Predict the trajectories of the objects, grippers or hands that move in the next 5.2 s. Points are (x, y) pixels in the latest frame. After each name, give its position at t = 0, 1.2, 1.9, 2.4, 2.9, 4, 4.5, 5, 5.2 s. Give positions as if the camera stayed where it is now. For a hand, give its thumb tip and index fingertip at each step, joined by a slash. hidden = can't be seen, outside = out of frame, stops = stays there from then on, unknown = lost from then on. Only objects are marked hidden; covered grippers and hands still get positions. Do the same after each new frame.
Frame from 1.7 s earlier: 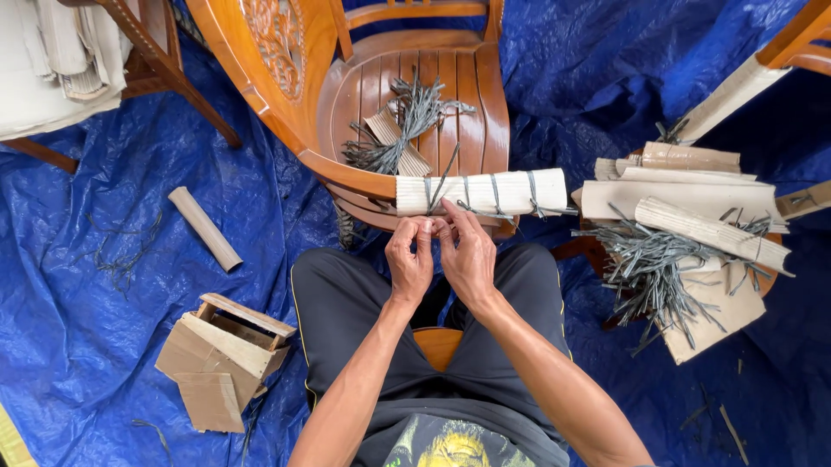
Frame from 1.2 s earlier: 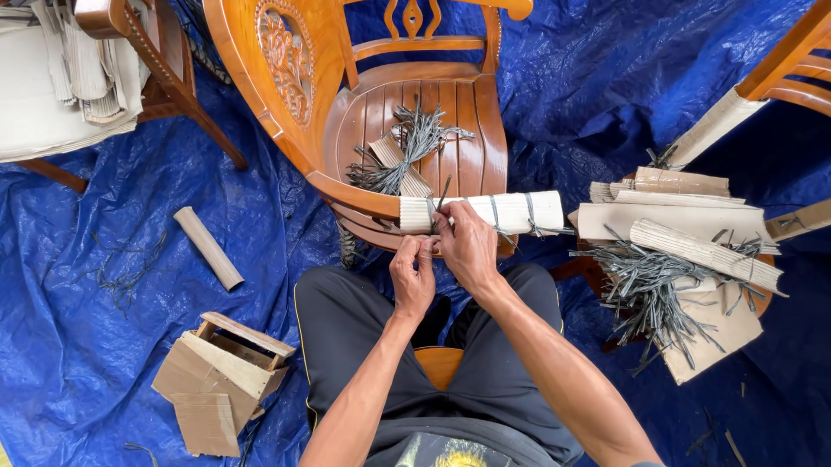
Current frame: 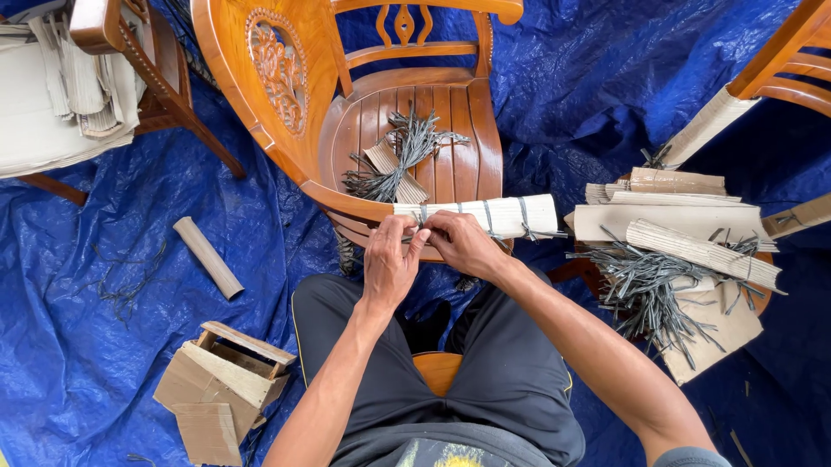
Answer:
grey plastic string: (422, 223) (423, 237) (424, 232) (424, 227) (426, 232) (434, 210) stops
white corrugated cardboard sleeve: (479, 217) (479, 217) (479, 217) (479, 217) (479, 217) (479, 217) (473, 211) (466, 204) (470, 201)
left hand: (426, 231)/(413, 227) (422, 249)/(422, 205) (420, 240)/(408, 215) (421, 235)/(427, 223) (417, 235)/(415, 227) (381, 203)/(387, 189) (272, 119)/(212, 93) (258, 131)/(210, 94) (263, 130)/(219, 91)
right hand: (424, 236)/(426, 233) (425, 241)/(429, 241) (431, 250)/(426, 234) (435, 244)/(432, 231) (441, 249)/(431, 236) (519, 268)/(516, 267) (548, 208)/(539, 212) stops

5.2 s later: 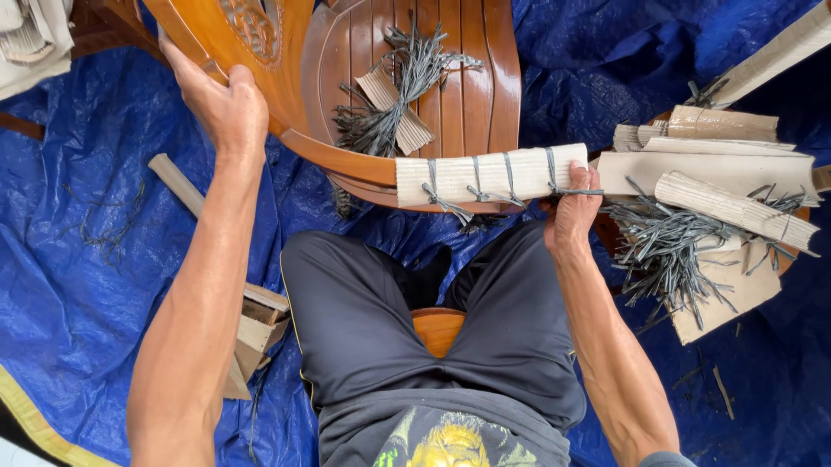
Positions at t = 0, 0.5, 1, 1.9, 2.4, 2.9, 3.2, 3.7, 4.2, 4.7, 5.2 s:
carved wooden armchair: (358, 61) (359, 57) (347, 50) (338, 52) (339, 53) (350, 56) stops
short corrugated cardboard piece: (395, 110) (395, 110) (395, 110) (405, 118) (487, 104) (385, 145) (383, 157) (375, 168) (377, 167) (384, 169) (399, 176)
white corrugated cardboard sleeve: (491, 175) (513, 170) (521, 169) (523, 156) stops
left hand: (234, 75)/(168, 23) (271, 107)/(194, 55) (299, 125)/(215, 90) (374, 166)/(379, 149) (367, 165)/(369, 149) (353, 170)/(331, 138) (363, 173)/(370, 154) (362, 192)/(365, 183) (374, 183)/(373, 139) (386, 185)/(369, 158) (389, 182)/(372, 164)
right hand: (579, 165)/(569, 168) (598, 153)/(591, 149) (643, 130)/(613, 135) (432, 142)/(433, 127) (508, 75)/(503, 64) (443, 190)/(425, 173) (440, 211)/(426, 200) (415, 192)/(417, 150) (405, 177)/(402, 155) (394, 166)/(396, 159) (409, 112)/(420, 104)

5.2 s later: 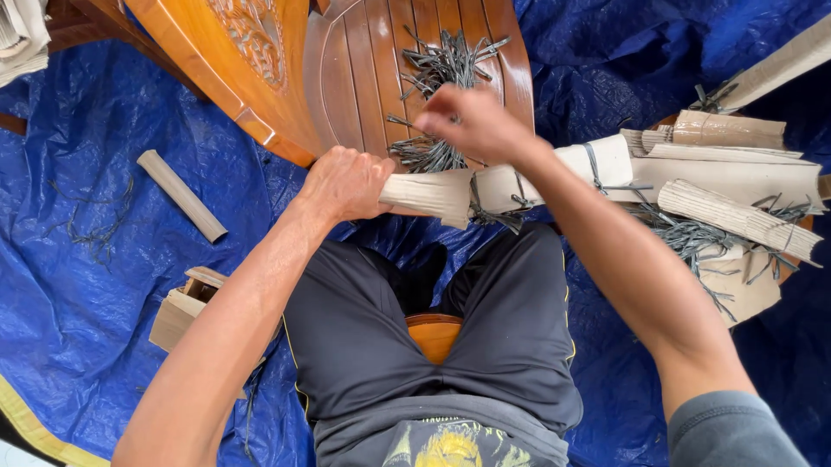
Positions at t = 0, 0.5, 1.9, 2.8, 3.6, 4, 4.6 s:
short corrugated cardboard piece: (405, 192) (407, 190) (384, 189) stops
bundle of grey plastic strings: (445, 93) (442, 109) (407, 58) (404, 68) (436, 70) (459, 74) (469, 68)
grey plastic string: hidden hidden hidden hidden (350, 71) (347, 88) (324, 71)
left hand: (394, 196)/(377, 177) (385, 198)/(372, 182) (393, 99)/(394, 95) (376, 65)/(384, 83) (309, 76)/(313, 73) (304, 89)/(310, 86) (335, 81)/(336, 76)
right hand: (418, 126)/(428, 114) (436, 135)/(441, 128) (419, 104)/(442, 80) (415, 108)/(425, 92) (436, 101)/(451, 86) (455, 94)/(477, 85) (449, 80)/(492, 46)

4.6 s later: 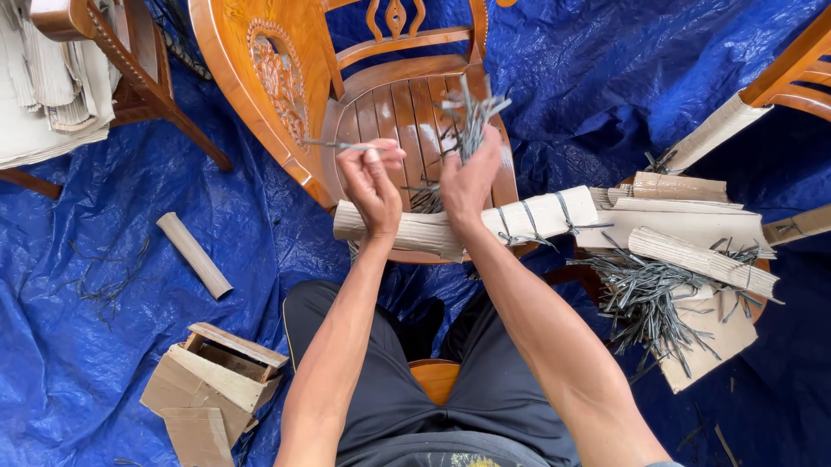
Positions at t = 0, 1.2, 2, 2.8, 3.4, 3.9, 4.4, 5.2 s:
short corrugated cardboard piece: (403, 230) (400, 225) (417, 228) (422, 230) (422, 233) (419, 228) (418, 224) (408, 224)
grey plastic string: (357, 145) (432, 183) (442, 184) (435, 192) (447, 194) (435, 206) (438, 244) (435, 247)
left hand: (365, 152)/(366, 149) (446, 246)/(422, 215) (439, 251)/(413, 227) (430, 247)/(414, 222) (435, 248)/(412, 225) (441, 249)/(412, 221) (439, 255)/(411, 215) (442, 256)/(445, 257)
right hand: (453, 153)/(487, 127) (442, 168)/(442, 164) (446, 179)/(445, 177) (441, 185)/(443, 186) (454, 175)/(442, 169) (442, 197)/(436, 187) (436, 219)/(434, 211) (418, 209)/(430, 208)

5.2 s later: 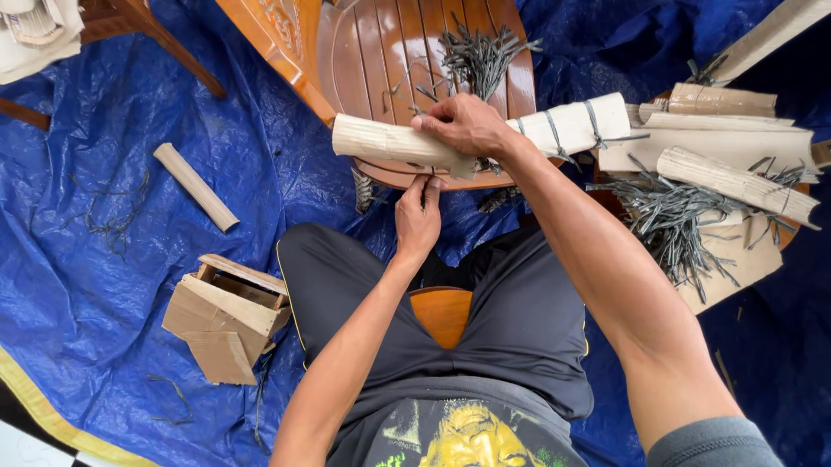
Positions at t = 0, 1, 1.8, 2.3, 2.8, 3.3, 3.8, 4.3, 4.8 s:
grey plastic string: (432, 170) (432, 138) (445, 134) (445, 132) (440, 145) (453, 148) (451, 145) stops
left hand: (440, 179)/(442, 181) (437, 173)/(432, 173) (452, 143)/(444, 137) (437, 113)/(434, 115) (442, 152)/(441, 132) (443, 152)/(439, 146) (442, 155)/(428, 150) (437, 158)/(430, 163) (440, 167)/(436, 172)
right hand: (412, 125)/(427, 127) (432, 108)/(434, 106) (446, 137)/(448, 128) (437, 147)/(448, 150) (446, 158)/(448, 150) (456, 154)/(456, 146) (455, 158)/(455, 147) (468, 121)/(473, 124) (467, 113)/(470, 117)

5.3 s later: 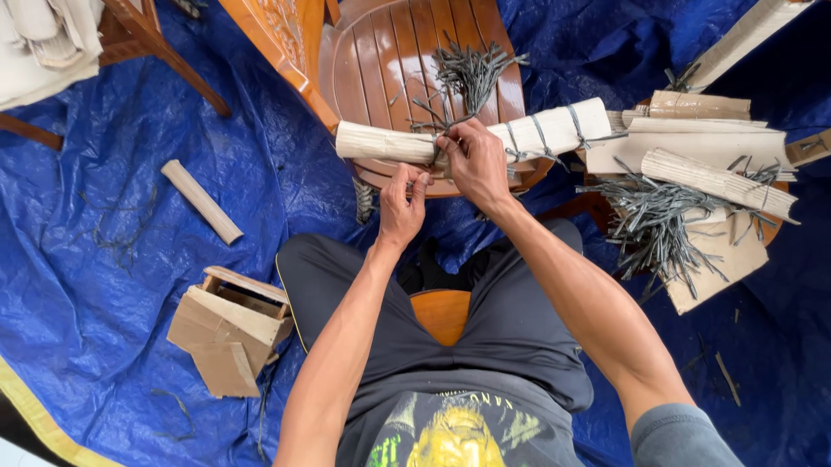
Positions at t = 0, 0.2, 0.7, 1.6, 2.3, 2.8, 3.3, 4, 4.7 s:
grey plastic string: (435, 152) (433, 153) (427, 160) (422, 171) (425, 165) (429, 161) (429, 159) (427, 149) (430, 143)
left hand: (426, 177)/(420, 185) (426, 176)/(421, 182) (419, 175)/(416, 179) (420, 163)/(422, 141) (425, 167)/(417, 143) (422, 153)/(428, 142) (421, 158)/(426, 148) (413, 169)/(407, 163) (411, 146)/(403, 140)
right hand: (439, 145)/(447, 145) (439, 146)/(442, 146) (426, 153)/(430, 153) (426, 161)/(430, 165) (430, 165)/(431, 157) (431, 157)/(436, 148) (430, 158)/(439, 149) (441, 138)/(448, 136) (449, 122)/(456, 116)

